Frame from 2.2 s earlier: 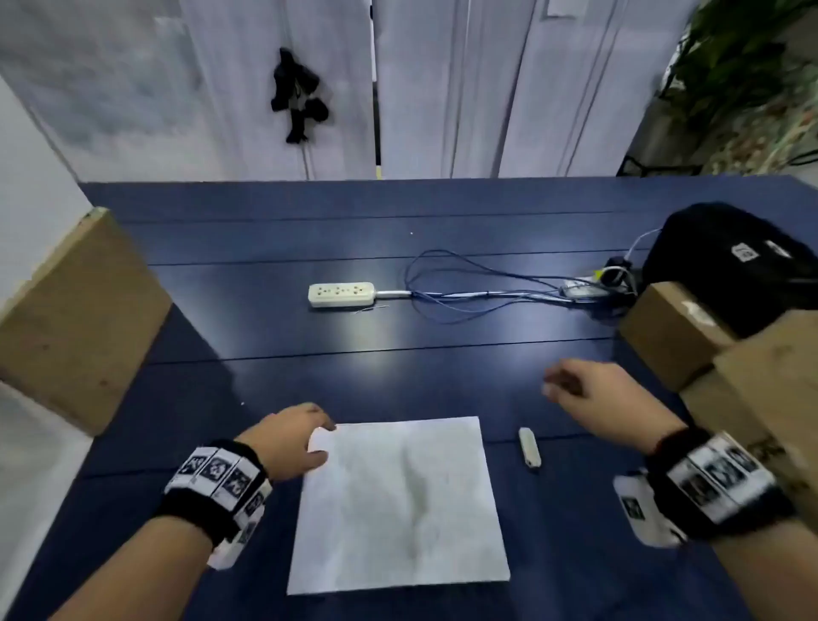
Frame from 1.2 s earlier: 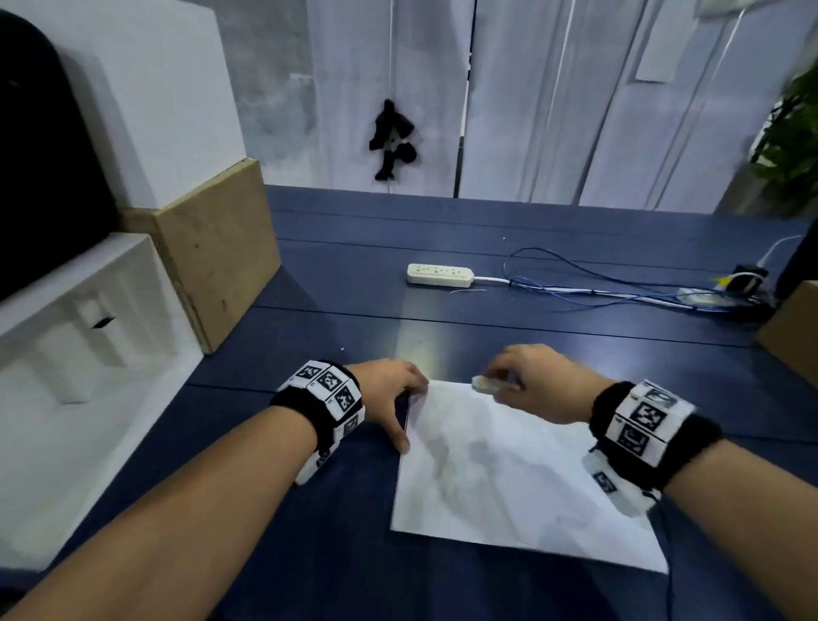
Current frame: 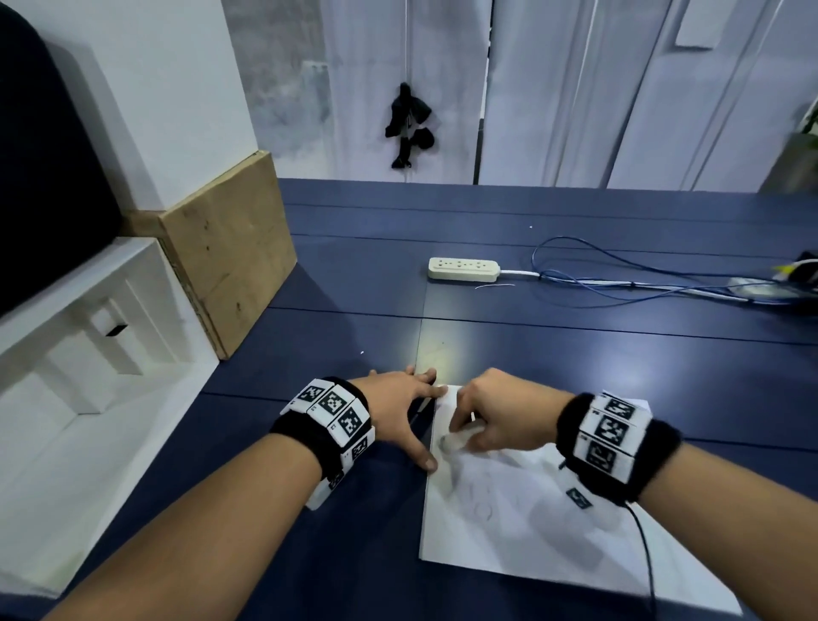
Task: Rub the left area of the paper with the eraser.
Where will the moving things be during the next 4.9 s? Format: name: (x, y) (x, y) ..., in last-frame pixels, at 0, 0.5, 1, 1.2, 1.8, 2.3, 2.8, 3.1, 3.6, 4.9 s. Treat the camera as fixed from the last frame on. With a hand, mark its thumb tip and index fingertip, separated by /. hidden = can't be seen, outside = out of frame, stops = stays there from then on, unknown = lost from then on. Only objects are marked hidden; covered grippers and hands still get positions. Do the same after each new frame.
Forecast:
white eraser: (458, 439) (459, 409) (461, 396) (463, 455) (462, 406) (466, 392) (474, 394) (467, 419) (471, 391) (473, 419)
right hand: (470, 446)/(455, 436) (472, 413)/(457, 401) (470, 402)/(458, 389) (475, 463)/(458, 449) (473, 414)/(460, 401) (474, 399)/(463, 387) (482, 402)/(470, 389) (480, 428)/(462, 413) (479, 404)/(466, 390) (486, 427)/(473, 415)

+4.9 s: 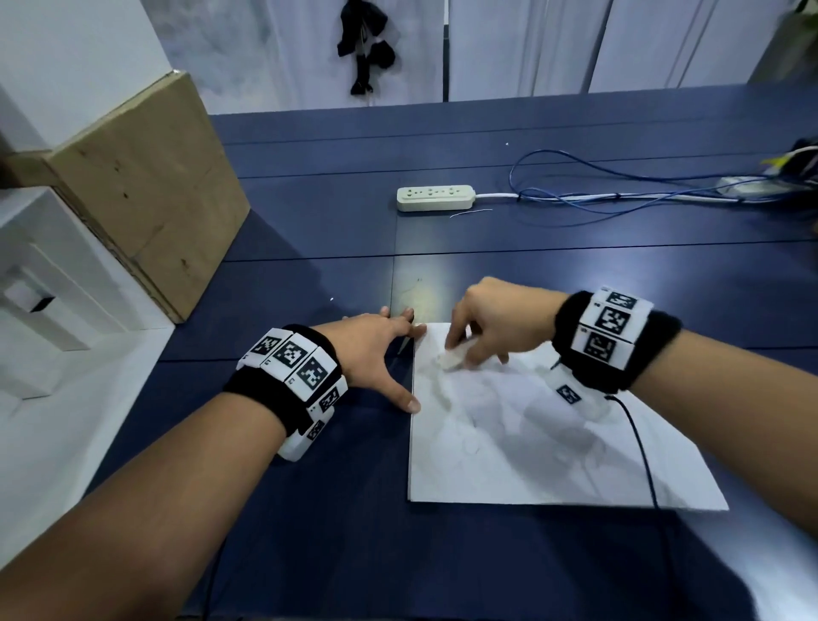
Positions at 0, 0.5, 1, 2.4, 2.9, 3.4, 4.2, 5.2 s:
white eraser: (454, 356) (460, 341) (462, 335) (462, 327) (462, 333) (468, 337) (467, 320) (466, 318)
left hand: (416, 411)/(421, 325) (416, 410)/(419, 323) (417, 411)/(420, 325) (417, 411)/(422, 323) (417, 411)/(423, 323) (417, 410)/(423, 323) (436, 401)/(430, 329) (434, 402)/(427, 330)
right hand: (468, 362)/(453, 352) (462, 350)/(454, 341) (467, 346)/(458, 335) (471, 335)/(459, 325) (464, 342)/(459, 333) (472, 347)/(463, 338) (473, 328)/(463, 318) (474, 324)/(464, 315)

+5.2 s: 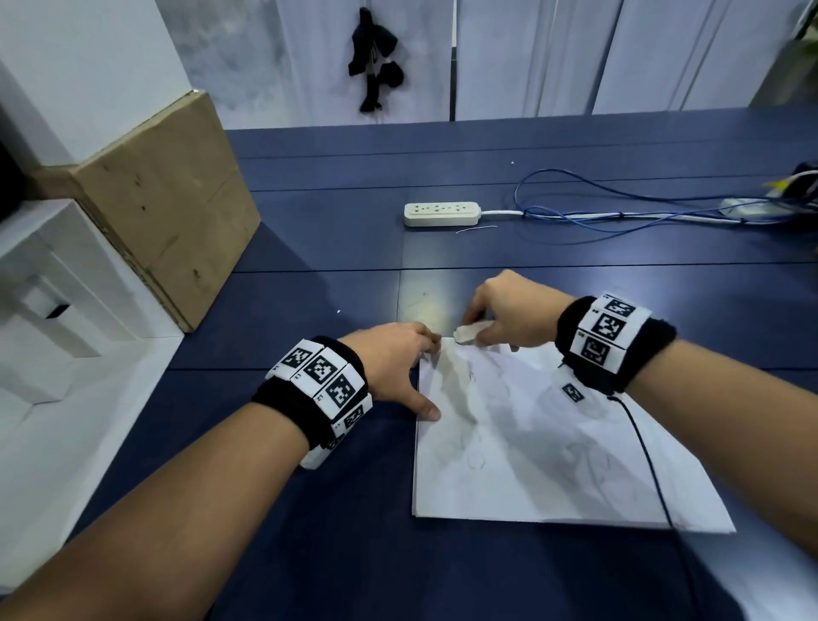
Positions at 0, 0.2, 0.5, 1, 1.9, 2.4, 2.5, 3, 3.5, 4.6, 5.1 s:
white eraser: (472, 333) (484, 402) (474, 340) (479, 351) (476, 333) (476, 342) (480, 378) (483, 393) (486, 394) (485, 344) (487, 372)
right hand: (479, 339)/(469, 330) (492, 407)/(478, 397) (483, 347)/(470, 340) (488, 357)/(476, 350) (484, 339)/(476, 332) (486, 346)/(473, 341) (492, 383)/(472, 378) (491, 396)/(478, 390) (493, 401)/(478, 393) (491, 349)/(485, 348) (499, 374)/(483, 372)

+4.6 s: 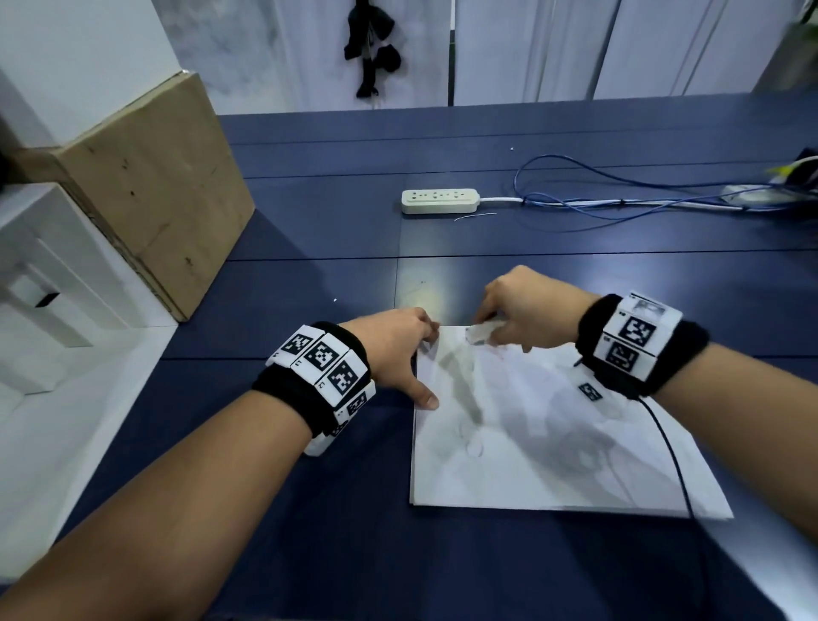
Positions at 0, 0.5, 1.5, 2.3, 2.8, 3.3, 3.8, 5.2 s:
white eraser: (483, 332) (486, 360) (494, 396) (502, 388) (503, 388) (506, 384) (501, 368) (502, 365)
left hand: (436, 404)/(428, 337) (438, 403)/(429, 333) (437, 403)/(430, 332) (438, 403)/(431, 332) (436, 403)/(429, 334) (436, 407)/(450, 344) stops
right hand: (490, 337)/(484, 336) (498, 362)/(481, 360) (497, 403)/(483, 394) (504, 391)/(494, 385) (507, 394)/(492, 384) (516, 390)/(497, 386) (505, 374)/(494, 365) (504, 374)/(494, 364)

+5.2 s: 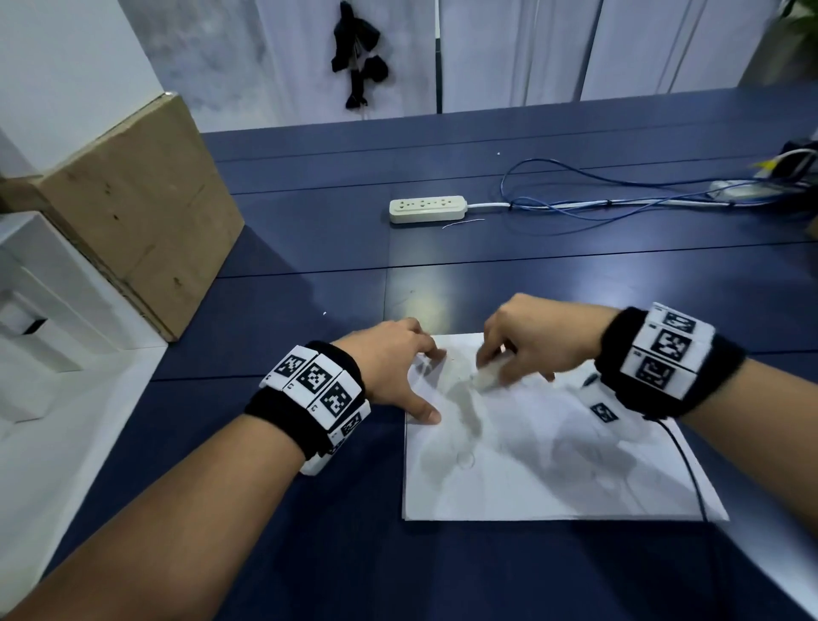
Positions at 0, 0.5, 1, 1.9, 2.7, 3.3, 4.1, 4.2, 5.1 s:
white eraser: (491, 373) (487, 349) (486, 331) (489, 329) (507, 376) (499, 333) (503, 333) (506, 338) (507, 349)
right hand: (493, 382)/(484, 372) (490, 361)/(477, 353) (495, 339)/(481, 337) (494, 338)/(487, 336) (516, 381)/(500, 376) (503, 339)/(499, 335) (499, 343)/(502, 341) (509, 348)/(502, 347) (511, 359)/(500, 353)

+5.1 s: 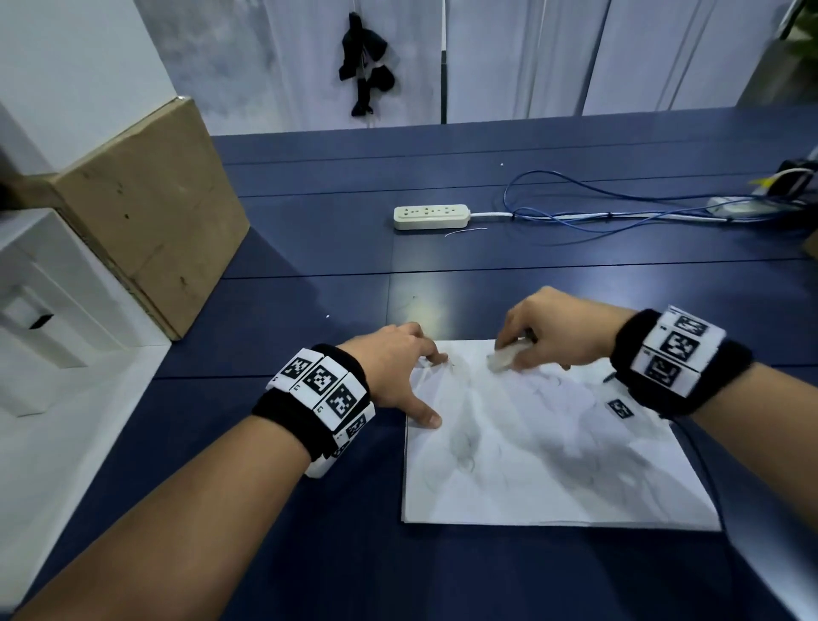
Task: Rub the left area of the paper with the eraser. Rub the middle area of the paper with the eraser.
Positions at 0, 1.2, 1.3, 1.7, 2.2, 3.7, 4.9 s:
white eraser: (507, 356) (517, 395) (487, 413) (440, 441) (440, 471) (443, 462) (456, 498)
left hand: (437, 425)/(438, 358) (411, 508)/(427, 389) (409, 507)/(422, 385) (411, 506)/(420, 380) (412, 507)/(419, 378) (414, 515)/(418, 384) (413, 514)/(419, 385)
right hand: (512, 366)/(501, 360) (512, 404)/(508, 398) (491, 429)/(475, 415) (443, 450)/(426, 429) (455, 480)/(437, 475) (453, 471)/(437, 462) (470, 509)/(445, 499)

